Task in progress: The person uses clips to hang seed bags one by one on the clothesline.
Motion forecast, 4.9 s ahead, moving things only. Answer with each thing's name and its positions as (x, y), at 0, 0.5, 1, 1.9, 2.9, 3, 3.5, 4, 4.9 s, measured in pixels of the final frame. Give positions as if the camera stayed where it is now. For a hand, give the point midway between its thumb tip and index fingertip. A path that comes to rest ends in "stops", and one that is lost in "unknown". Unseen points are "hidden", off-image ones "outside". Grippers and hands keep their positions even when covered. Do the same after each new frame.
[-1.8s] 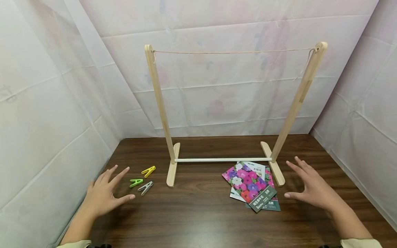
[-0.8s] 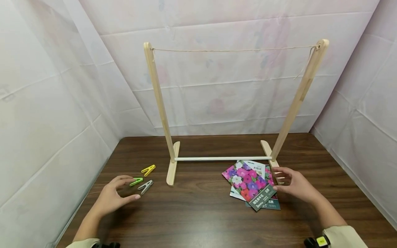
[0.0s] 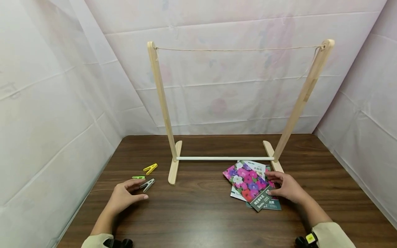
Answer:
grey clothespin: (148, 185) (148, 185) (148, 184) (148, 185) (149, 185) (149, 185) (149, 179) (151, 170) (157, 149)
purple and pink petunia seed packet: (250, 185) (249, 184) (250, 184) (248, 184) (248, 182) (248, 181) (248, 172) (244, 162) (233, 146)
left hand: (140, 189) (141, 189) (140, 188) (139, 188) (140, 189) (139, 189) (139, 184) (140, 174) (145, 151)
right hand: (261, 184) (261, 184) (259, 186) (260, 183) (263, 178) (263, 178) (264, 173) (260, 167) (250, 154)

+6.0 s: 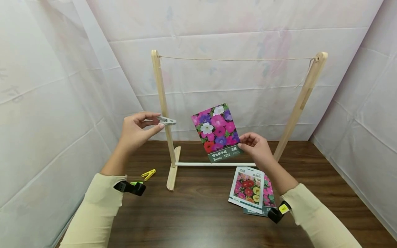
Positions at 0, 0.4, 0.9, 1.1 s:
grey clothespin: (167, 121) (171, 113) (179, 101) (184, 98)
left hand: (155, 121) (159, 112) (168, 100) (172, 95)

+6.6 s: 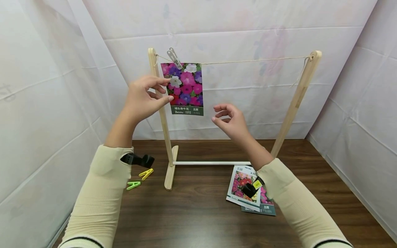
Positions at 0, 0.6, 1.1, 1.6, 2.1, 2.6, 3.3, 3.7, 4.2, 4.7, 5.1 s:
left hand: (165, 89) (168, 110) (169, 126) (163, 139) (156, 154) (151, 163) (136, 172) (134, 174) stops
right hand: (208, 113) (218, 127) (226, 136) (234, 149) (241, 160) (246, 168) (254, 186) (254, 190) (256, 188) (256, 188) (254, 190)

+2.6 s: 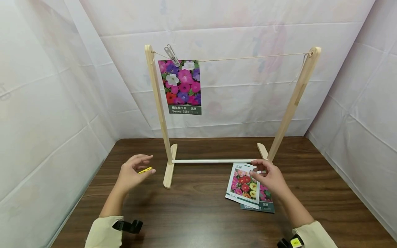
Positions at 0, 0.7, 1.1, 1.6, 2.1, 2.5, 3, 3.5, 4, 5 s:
left hand: (148, 164) (132, 175) (131, 176) (129, 178) (129, 179) (130, 179) (134, 178) (133, 179) (132, 177) (131, 174)
right hand: (246, 169) (255, 188) (254, 192) (257, 190) (257, 190) (254, 192) (256, 192) (256, 191) (256, 192) (259, 187)

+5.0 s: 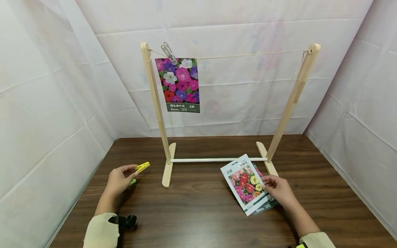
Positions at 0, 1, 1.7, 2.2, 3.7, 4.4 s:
yellow clothespin: (143, 167) (152, 159) (163, 151) (175, 142) (200, 103) (200, 85)
white-bordered flower seed packet: (245, 184) (249, 176) (247, 161) (244, 154) (244, 129) (240, 114)
left hand: (130, 171) (141, 162) (153, 155) (163, 144) (188, 102) (188, 83)
right hand: (257, 184) (259, 179) (258, 167) (257, 160) (258, 138) (255, 123)

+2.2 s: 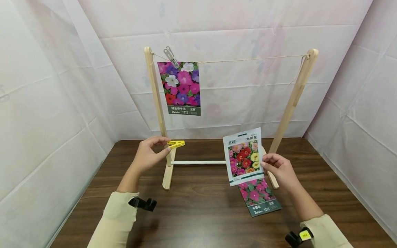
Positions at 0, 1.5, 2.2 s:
yellow clothespin: (176, 144) (201, 105) (202, 88)
white-bordered flower seed packet: (244, 156) (244, 131) (241, 117)
left hand: (165, 145) (189, 104) (190, 86)
right hand: (257, 162) (258, 140) (255, 126)

